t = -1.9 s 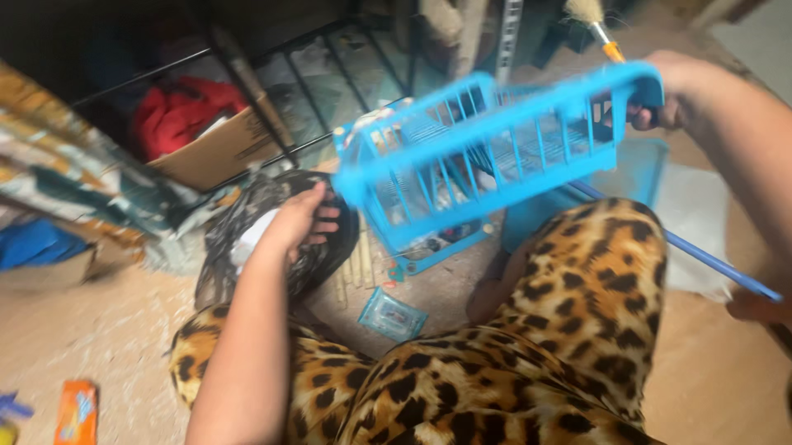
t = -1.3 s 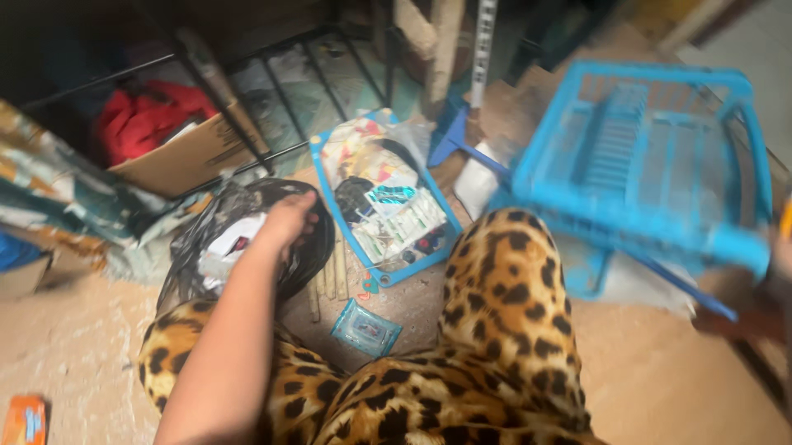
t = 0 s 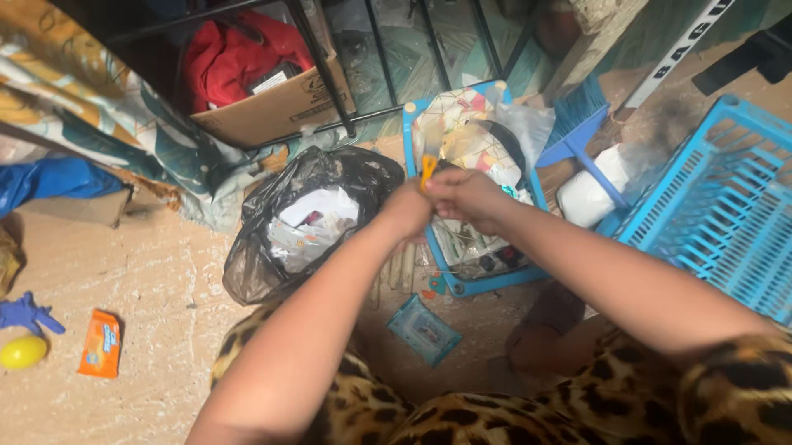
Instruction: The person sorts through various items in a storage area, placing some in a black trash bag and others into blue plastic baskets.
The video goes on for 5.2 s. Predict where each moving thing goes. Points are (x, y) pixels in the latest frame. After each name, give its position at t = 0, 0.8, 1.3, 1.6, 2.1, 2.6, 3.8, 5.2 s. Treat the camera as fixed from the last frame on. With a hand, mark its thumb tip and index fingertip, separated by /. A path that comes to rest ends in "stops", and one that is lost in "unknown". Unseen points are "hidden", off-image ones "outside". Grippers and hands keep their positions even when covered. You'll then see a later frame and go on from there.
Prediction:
orange-handled paintbrush: (428, 163) (370, 178) (399, 199) (393, 203) (383, 195) (382, 203) (396, 210) hidden
teal blister pack: (493, 173) (491, 146) hidden hidden hidden hidden hidden hidden
curved black visor: (505, 142) (505, 142) (505, 142) (505, 142) (505, 142) (488, 132) (705, 183) hidden
left hand: (442, 183)/(445, 187) (358, 207)/(361, 207) (390, 213)/(391, 215) (382, 223)/(382, 226) (369, 232)/(371, 232) (363, 235)/(368, 233) (370, 231)/(370, 230) (377, 222)/(380, 219)
right hand: (435, 185)/(432, 186) (498, 154)/(505, 156) unknown

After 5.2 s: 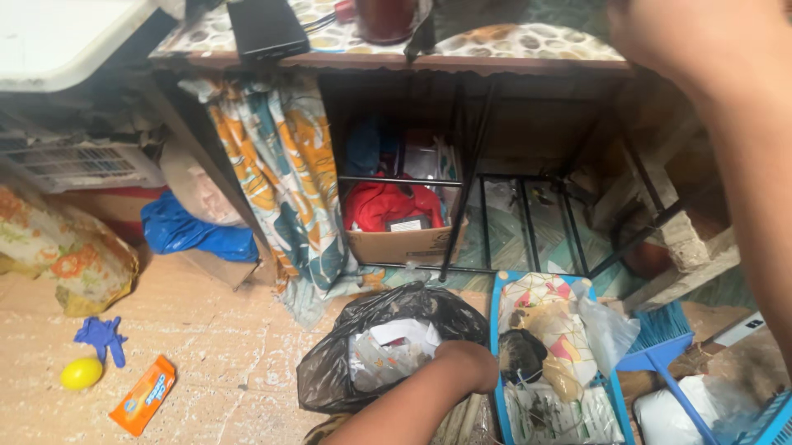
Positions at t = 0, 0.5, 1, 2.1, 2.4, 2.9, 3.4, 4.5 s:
orange-handled paintbrush: hidden hidden hidden (470, 393) (471, 423) (450, 437) stops
black padded glove: (521, 355) (521, 355) (521, 355) (574, 357) (589, 364) (562, 354) (536, 352) (479, 313)
blue rubber glove: hidden hidden hidden (523, 362) (523, 362) (523, 362) hidden (511, 343)
left hand: (478, 378)/(476, 375) (480, 385)/(477, 380) (469, 378)/(465, 381) (453, 412)/(449, 409) outside/(453, 438) (544, 379)/(514, 332) (535, 346)/(516, 332) (474, 328)/(451, 307)

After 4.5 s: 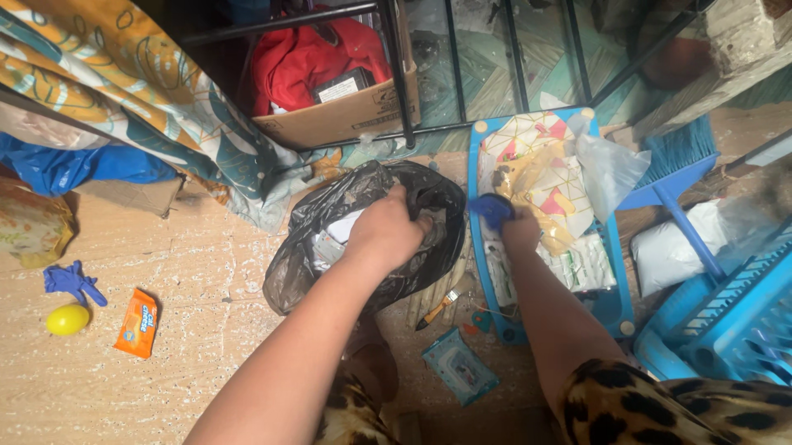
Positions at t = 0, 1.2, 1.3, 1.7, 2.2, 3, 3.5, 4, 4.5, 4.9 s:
black padded glove: (427, 204) (346, 197) (346, 196) (292, 160) hidden hidden hidden hidden hidden hidden
blue rubber glove: (491, 210) (336, 228) stops
black trash bag: (359, 237) (359, 237) (359, 237) (359, 237) (359, 237) (364, 252) (327, 254) (300, 210) (315, 211) (323, 222)
left hand: (427, 220)/(400, 197) (308, 198)/(293, 176) (310, 198)/(303, 180) (305, 145)/(303, 118) (300, 286)/(302, 280) (287, 295)/(286, 266) (231, 285)/(224, 252) (233, 274)/(217, 218) (243, 255)/(219, 196) (301, 236)/(285, 228)
right hand: (506, 218)/(507, 210) (396, 218)/(395, 197) (390, 211)/(393, 188) (318, 157)/(322, 96) (290, 98)/(295, 14) (382, 267)/(375, 264) (392, 186)/(393, 189) (346, 174)/(341, 167) (458, 189)/(444, 162) (542, 234)/(548, 228)

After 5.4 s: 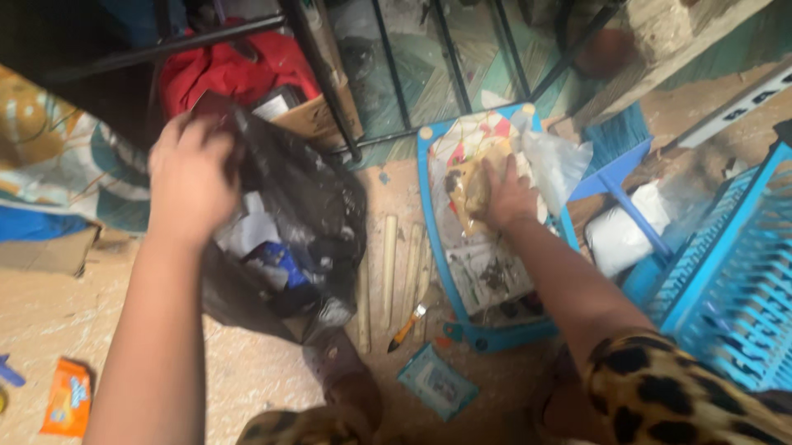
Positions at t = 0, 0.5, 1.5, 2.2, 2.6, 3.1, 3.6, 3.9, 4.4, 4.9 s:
black trash bag: (275, 229) (247, 233) stops
clear bag of yellow powder: (485, 185) (483, 189) (491, 183) (489, 182) (479, 180) (522, 206) (508, 230) (466, 248) (406, 276) hidden
left hand: (234, 167)/(235, 154) (225, 245)/(195, 218) (263, 223)/(258, 185) (399, 177)/(419, 177) (446, 232)/(437, 219) (530, 240)/(510, 173) (436, 138)/(438, 160) (425, 152)/(453, 187) (235, 266)/(322, 116) outside
right hand: (473, 213)/(486, 161) (538, 174)/(547, 177) (558, 161)/(612, 168) (412, 200)/(416, 190) (496, 168)/(497, 184) (550, 174)/(549, 183) (469, 290)/(487, 235) (489, 273)/(496, 187) (503, 255)/(492, 180) outside

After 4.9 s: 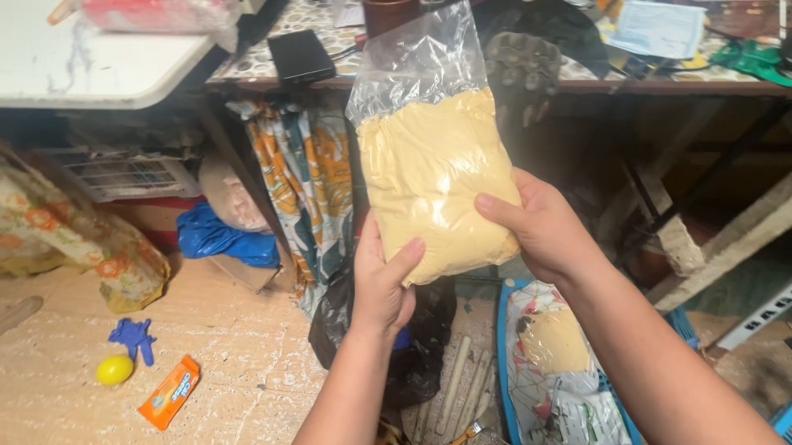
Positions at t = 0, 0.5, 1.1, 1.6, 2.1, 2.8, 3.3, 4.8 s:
clear bag of yellow powder: (433, 167) (293, 137) hidden hidden hidden hidden hidden hidden
clear bag of yellow powder: (554, 340) (554, 340) (554, 340) (554, 340) (598, 273) (711, 191) (613, 321) hidden
left hand: (421, 240)/(400, 189) (305, 215)/(264, 173) (210, 107)/(170, 103) (362, 204)/(311, 177) (539, 374)/(548, 336) (556, 368)/(549, 327) (545, 307)/(546, 290) (404, 248)/(429, 254)
right hand: (477, 198)/(466, 174) (370, 180)/(359, 138) (447, 263)/(442, 248) (572, 366)/(570, 378) (567, 355)/(566, 361) (589, 320)/(607, 333) (584, 360)/(590, 314) (340, 175)/(320, 162)

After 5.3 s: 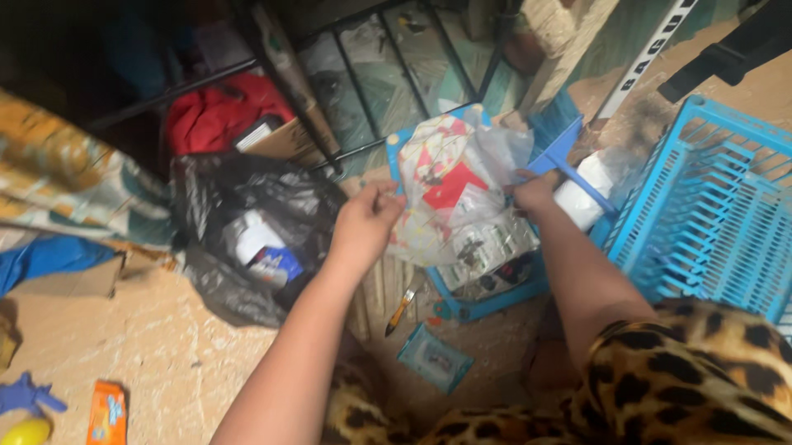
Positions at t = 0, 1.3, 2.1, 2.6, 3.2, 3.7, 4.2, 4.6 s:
white and green printed packet: (489, 250) (489, 250) (492, 258) (499, 240) (486, 298) (503, 328) (597, 203) (417, 189)
left hand: (400, 201)/(396, 188) (406, 227)/(397, 217) (397, 238)/(385, 223) (425, 241)/(414, 202) (385, 175)/(420, 180) (388, 179)/(434, 195) (428, 181)/(451, 219) (405, 183)/(430, 172)
right hand: (505, 189)/(515, 176) (484, 222)/(493, 210) (518, 250)/(509, 241) (505, 205)/(501, 193) (441, 228)/(435, 197) (432, 258)/(411, 233) (503, 222)/(490, 201) (446, 209)/(439, 166)

